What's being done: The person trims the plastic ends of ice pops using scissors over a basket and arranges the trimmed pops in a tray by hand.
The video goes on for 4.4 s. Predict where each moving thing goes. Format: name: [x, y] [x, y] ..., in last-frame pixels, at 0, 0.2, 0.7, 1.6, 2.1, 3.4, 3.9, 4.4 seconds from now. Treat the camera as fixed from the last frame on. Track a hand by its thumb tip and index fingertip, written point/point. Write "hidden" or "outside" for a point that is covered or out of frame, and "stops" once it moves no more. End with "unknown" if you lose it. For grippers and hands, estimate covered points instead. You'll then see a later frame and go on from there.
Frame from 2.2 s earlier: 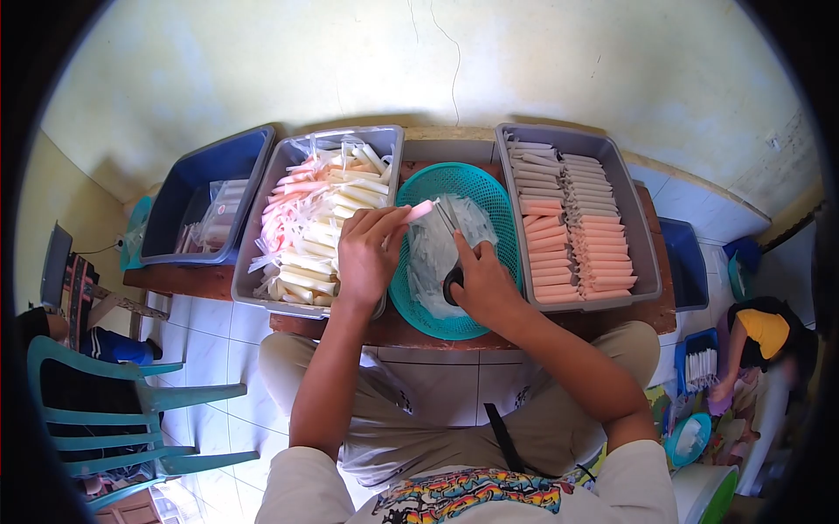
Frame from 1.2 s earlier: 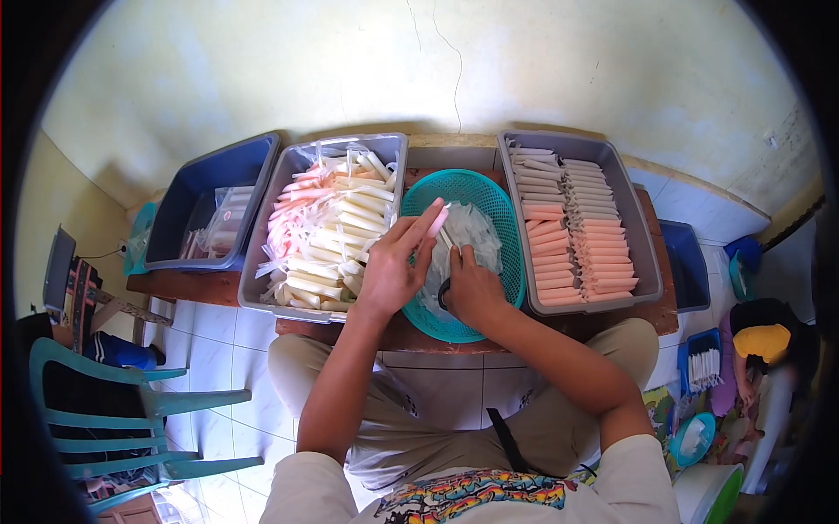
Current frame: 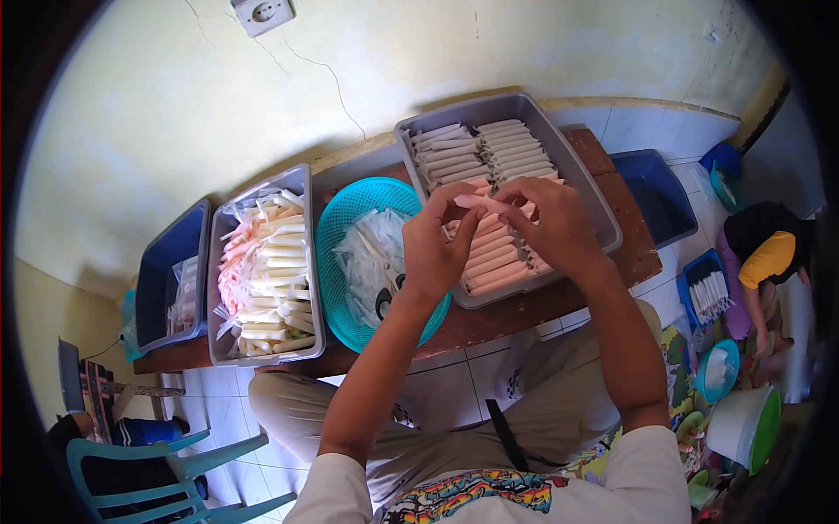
pink ice pop: [482, 203] [518, 206] [562, 231] [560, 254] [556, 253] [557, 254] [561, 253] hidden
left hand: [480, 212]/[469, 183] [500, 215]/[500, 193] [538, 243]/[546, 231] [535, 261]/[542, 255] [531, 272]/[526, 261] [542, 265]/[522, 252] [540, 256]/[525, 251] [497, 215]/[492, 201]
right hand: [500, 210]/[503, 199] [537, 207]/[537, 195] [580, 230]/[578, 223] [584, 230]/[583, 232] [582, 237]/[580, 236] [575, 246]/[575, 238] [562, 228]/[572, 222] [527, 210]/[531, 191]

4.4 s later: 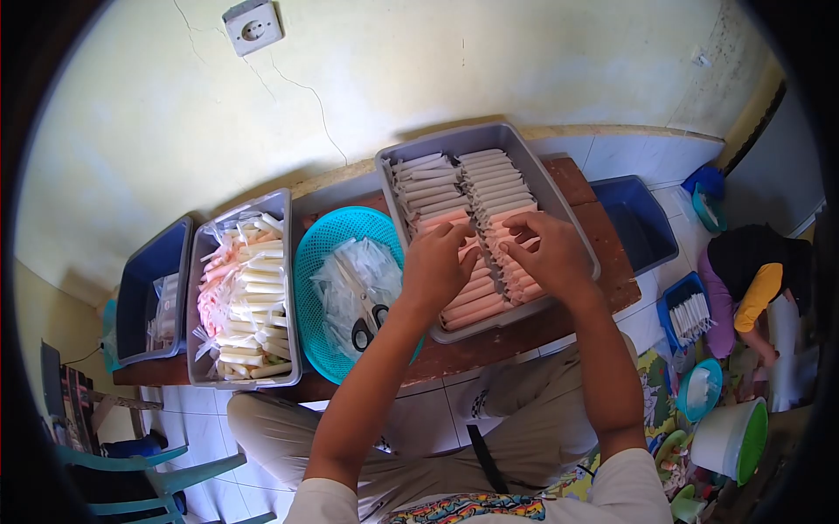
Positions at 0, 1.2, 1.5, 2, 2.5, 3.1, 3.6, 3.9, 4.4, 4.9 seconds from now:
pink ice pop: hidden [454, 233] [457, 233] [464, 243] [418, 239] [334, 276] [313, 291] [313, 287] [298, 281] [295, 284]
left hand: [474, 249]/[470, 235] [440, 257]/[440, 261] [442, 256]/[444, 257] [458, 245]/[456, 235] [423, 239]/[416, 223] [338, 286]/[336, 261] [316, 303]/[311, 281] [313, 299]/[309, 278] [301, 291]/[293, 271] [300, 293]/[292, 274]
right hand: [504, 245]/[509, 226] [476, 240]/[471, 239] [479, 243]/[476, 242] [478, 248]/[477, 238] [427, 264]/[428, 253] [337, 236]/[338, 233] [323, 249]/[329, 251] [328, 250]/[333, 250] [353, 330]/[354, 289] [369, 323]/[371, 283]

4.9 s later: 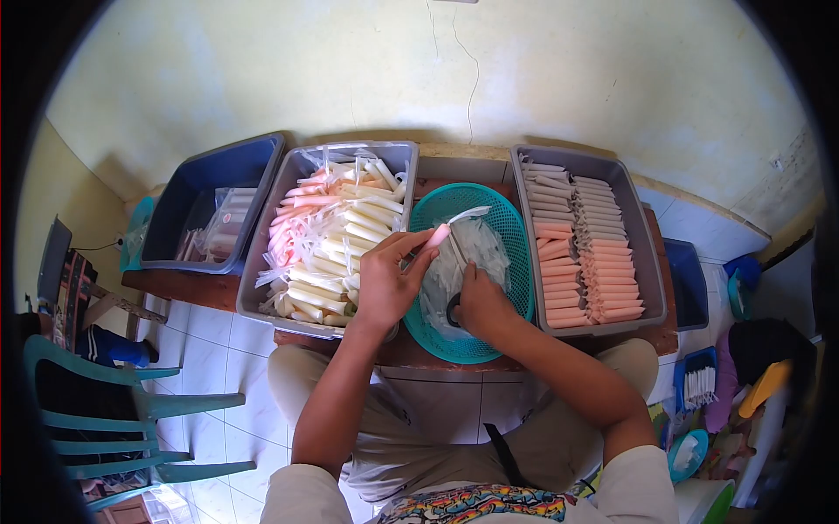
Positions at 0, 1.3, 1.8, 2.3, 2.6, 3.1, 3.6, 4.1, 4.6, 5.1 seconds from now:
pink ice pop: [433, 240] [433, 244] [432, 247] [428, 247] [427, 241] [429, 240] [432, 238] [476, 266] [553, 273] [620, 282]
left hand: [434, 251]/[432, 229] [432, 256]/[439, 233] [431, 258]/[441, 235] [426, 258]/[435, 236] [424, 252]/[434, 228] [427, 251]/[437, 227] [433, 252]/[425, 215] [477, 275]/[470, 231] [543, 277]/[537, 254] [605, 289]/[605, 274]
right hand: [464, 301]/[476, 264] [465, 328]/[476, 255] [460, 323]/[473, 254] [459, 319]/[476, 258] [456, 306]/[476, 249] [459, 303]/[467, 261] [459, 309]/[466, 270] [485, 297]/[489, 271] [565, 284]/[567, 274] [632, 286]/[633, 279]

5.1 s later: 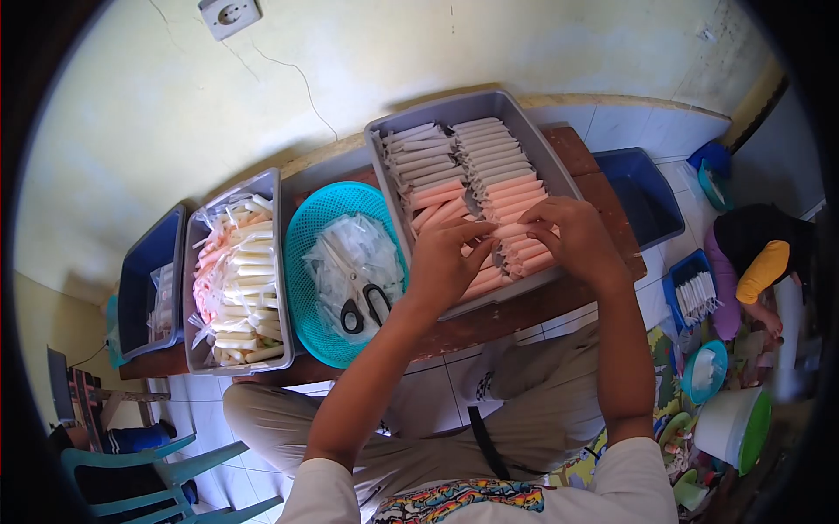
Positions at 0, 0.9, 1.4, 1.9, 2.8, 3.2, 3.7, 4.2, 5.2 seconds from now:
pink ice pop: [511, 229] [541, 257] [541, 261] [539, 264] [538, 266] [537, 267] [538, 267] [538, 267] hidden
left hand: [494, 244]/[492, 226] [522, 270]/[520, 262] [530, 274]/[524, 272] [539, 284]/[527, 265] [543, 294]/[526, 271] [539, 295]/[518, 273] [503, 236]/[500, 234] [419, 162]/[426, 151] [402, 162]/[403, 156]
right hand: [532, 228]/[530, 219] [559, 251]/[555, 246] [562, 253]/[558, 253] [562, 251]/[562, 251] [555, 257]/[562, 242] [552, 258]/[562, 242] [539, 233]/[548, 220] [465, 162]/[466, 146] [440, 162]/[437, 147]

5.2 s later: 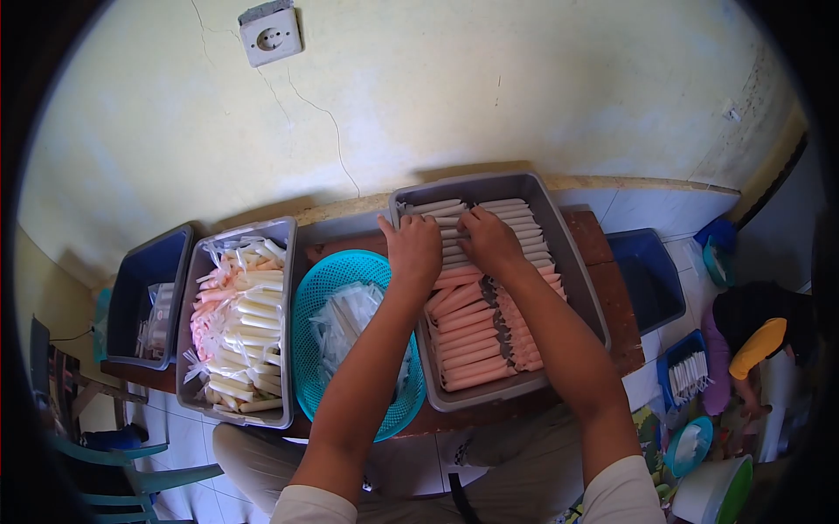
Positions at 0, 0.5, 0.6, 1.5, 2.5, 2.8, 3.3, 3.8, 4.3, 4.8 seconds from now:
pale lavender ice pop: [448, 233] [450, 236] [449, 236] [392, 311] [324, 333] [327, 330] [317, 325] [313, 323] [301, 325] [302, 328]
left hand: [424, 237]/[425, 229] [426, 238]/[428, 235] [429, 238]/[431, 233] [374, 295]/[355, 272] [327, 347]/[317, 319] [331, 349]/[322, 321] [312, 343]/[309, 317] [307, 342]/[299, 321] [298, 342]/[291, 321] [297, 343]/[291, 324]
right hand: [462, 242]/[462, 226] [461, 244]/[462, 232] [459, 244]/[460, 231] [400, 320]/[400, 274] [338, 310]/[340, 304] [348, 299]/[346, 294] [348, 295]/[348, 294] [348, 294]/[347, 288] [353, 380]/[355, 336] [361, 386]/[366, 331]

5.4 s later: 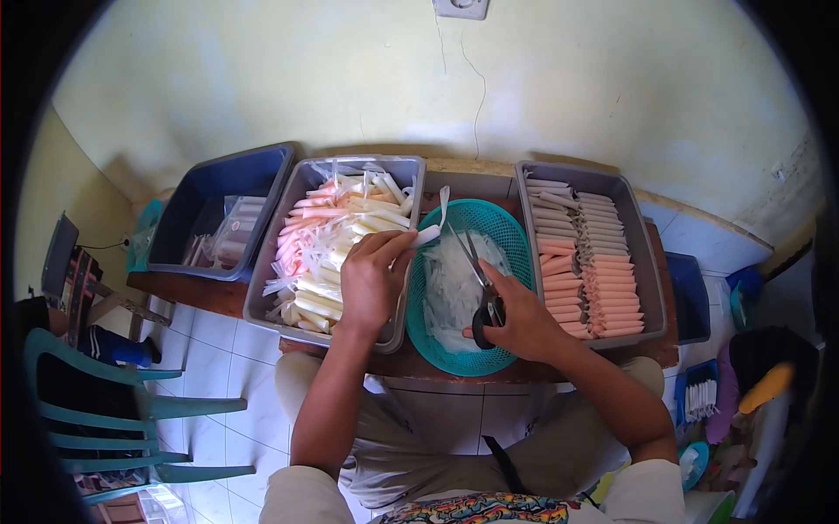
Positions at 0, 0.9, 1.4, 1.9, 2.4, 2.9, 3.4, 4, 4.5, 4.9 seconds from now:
pale lavender ice pop: [422, 237] [433, 255] [432, 254] [428, 257] [423, 254] [431, 249] [443, 250] [454, 256] [467, 268] [473, 269]
left hand: [411, 254]/[411, 234] [420, 263]/[428, 248] [420, 263]/[426, 248] [416, 264]/[422, 250] [412, 263]/[417, 247] [424, 262]/[429, 238] [439, 264]/[441, 239] [451, 275]/[455, 243] [467, 282]/[465, 255] [470, 279]/[464, 258]
right hand: [467, 335]/[486, 263] [466, 332]/[474, 264] [462, 334]/[473, 269] [458, 339]/[467, 274] [458, 335]/[470, 271] [453, 309]/[477, 256] [464, 319]/[472, 268] [463, 326]/[477, 283] [468, 305]/[473, 280] [482, 291]/[488, 275]

